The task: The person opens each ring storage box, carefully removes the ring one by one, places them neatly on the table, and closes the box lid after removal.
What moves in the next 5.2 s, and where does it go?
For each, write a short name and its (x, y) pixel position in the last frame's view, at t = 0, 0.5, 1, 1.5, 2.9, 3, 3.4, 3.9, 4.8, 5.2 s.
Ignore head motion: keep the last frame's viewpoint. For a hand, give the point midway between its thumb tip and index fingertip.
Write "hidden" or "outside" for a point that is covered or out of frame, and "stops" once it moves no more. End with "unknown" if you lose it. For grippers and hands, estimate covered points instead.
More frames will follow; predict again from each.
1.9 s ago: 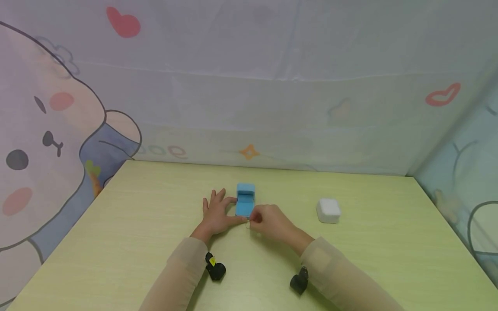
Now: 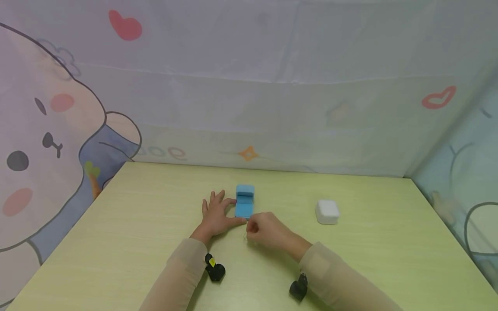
thin metal ring: (247, 237) (246, 240) (246, 243) (246, 245) (245, 249) stops
right hand: (247, 229) (246, 231) (246, 233) (245, 235) (245, 240) stops

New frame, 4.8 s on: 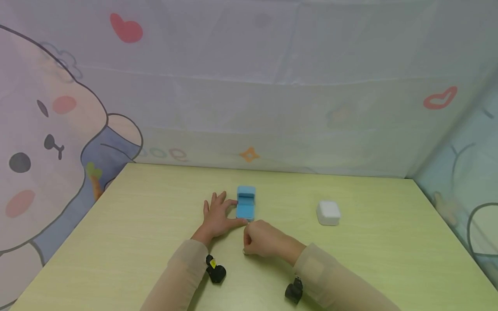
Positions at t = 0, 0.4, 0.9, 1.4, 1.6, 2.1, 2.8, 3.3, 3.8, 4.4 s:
right hand: (245, 244) (245, 242) (243, 237) (242, 233) (243, 230) (242, 223) (245, 213) (248, 207) (252, 199) (254, 194)

